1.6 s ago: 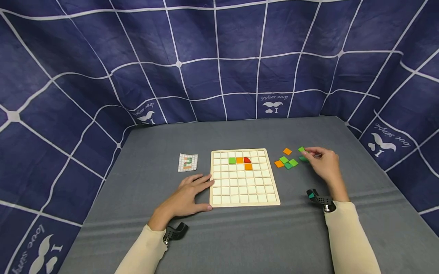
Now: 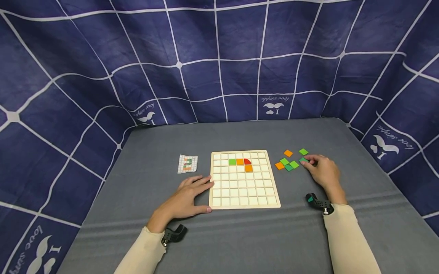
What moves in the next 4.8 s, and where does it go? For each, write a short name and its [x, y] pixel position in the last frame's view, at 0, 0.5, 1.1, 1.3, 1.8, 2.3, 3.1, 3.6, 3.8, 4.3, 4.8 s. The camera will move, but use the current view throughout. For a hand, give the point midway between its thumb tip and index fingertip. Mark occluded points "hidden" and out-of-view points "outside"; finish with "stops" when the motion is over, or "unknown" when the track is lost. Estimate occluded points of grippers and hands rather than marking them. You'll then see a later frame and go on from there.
teal quarter-circle tile: [304, 161] [303, 160] [297, 156] [290, 157] [276, 159] [260, 161] [250, 172] [249, 175] stops
right hand: [304, 161] [303, 160] [297, 158] [290, 157] [274, 161] [258, 164] [247, 176] stops

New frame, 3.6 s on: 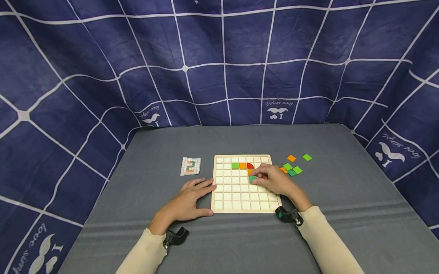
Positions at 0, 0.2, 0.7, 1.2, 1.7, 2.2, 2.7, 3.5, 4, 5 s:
right hand: [250, 182] [250, 182] [249, 182] [249, 182] [249, 182] [250, 181] [248, 182] [247, 183] [249, 183] [281, 160]

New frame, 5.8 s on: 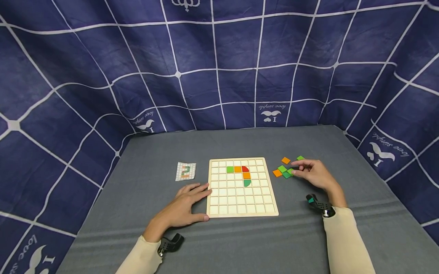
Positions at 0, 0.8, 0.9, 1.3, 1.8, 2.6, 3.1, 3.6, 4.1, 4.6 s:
light green square tile: [292, 171] [291, 172] [291, 172] [292, 171] [292, 170] [288, 164] [280, 162] [272, 162] [254, 170] [245, 178]
right hand: [291, 170] [291, 173] [291, 173] [293, 173] [294, 172] [290, 167] [281, 165] [272, 166] [255, 174] [244, 181]

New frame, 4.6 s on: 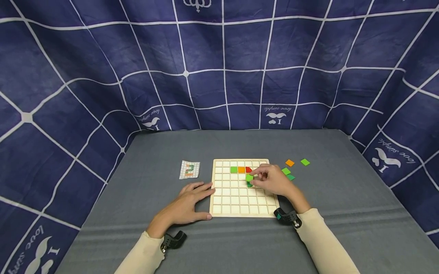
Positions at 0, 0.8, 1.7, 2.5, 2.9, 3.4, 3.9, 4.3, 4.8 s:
right hand: [248, 182] [242, 187] [241, 186] [241, 187] [242, 187] [246, 180] [274, 171] [289, 173] [292, 176]

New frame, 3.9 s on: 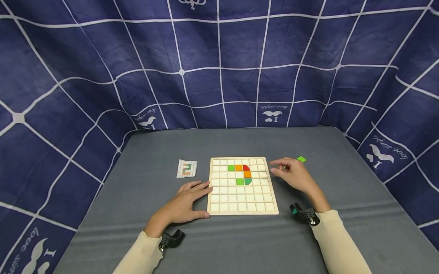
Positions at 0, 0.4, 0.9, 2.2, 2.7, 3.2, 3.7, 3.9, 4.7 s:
teal quarter-circle tile: [287, 174] [287, 174] [287, 174] [287, 173] [286, 172] [282, 170] [267, 171] [257, 172] [239, 174]
right hand: [270, 168] [285, 170] [288, 173] [287, 176] [287, 175] [282, 173] [266, 174] [256, 175] [237, 178]

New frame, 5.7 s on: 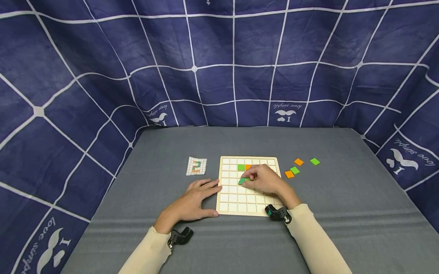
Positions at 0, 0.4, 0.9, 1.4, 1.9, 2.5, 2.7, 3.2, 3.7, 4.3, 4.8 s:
right hand: [240, 185] [239, 185] [240, 185] [240, 185] [242, 180] [267, 162] [282, 158] [296, 166] [289, 174] stops

